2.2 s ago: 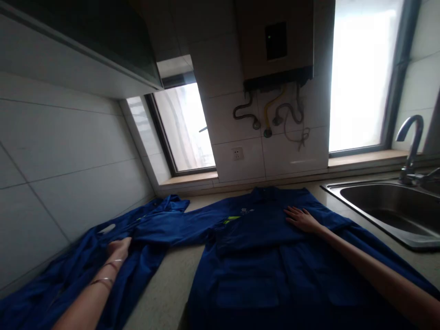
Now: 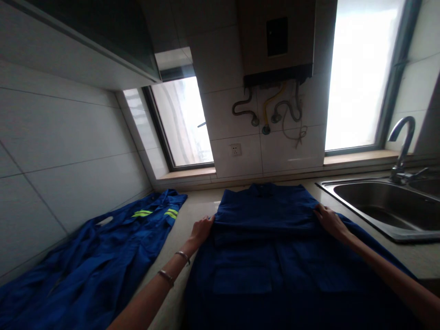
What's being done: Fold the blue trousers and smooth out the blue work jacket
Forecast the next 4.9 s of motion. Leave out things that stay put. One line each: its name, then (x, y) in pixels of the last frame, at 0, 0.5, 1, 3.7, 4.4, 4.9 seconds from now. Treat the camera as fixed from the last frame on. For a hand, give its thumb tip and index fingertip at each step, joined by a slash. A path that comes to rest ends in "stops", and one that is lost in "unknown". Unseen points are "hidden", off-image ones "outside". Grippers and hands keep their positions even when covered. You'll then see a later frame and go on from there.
plain blue work jacket: (274, 250) (272, 250) (273, 250) (268, 233) (265, 237) (267, 245)
left hand: (210, 222)/(214, 219) (227, 213)/(228, 210) (240, 217)/(240, 211) (211, 217)/(208, 228) (213, 213)/(212, 207) (226, 225)/(220, 216)
right hand: (315, 210)/(315, 208) (286, 209)/(288, 200) (273, 222)/(270, 211) (221, 188)/(225, 188) (220, 204)/(224, 193) (284, 216)/(279, 207)

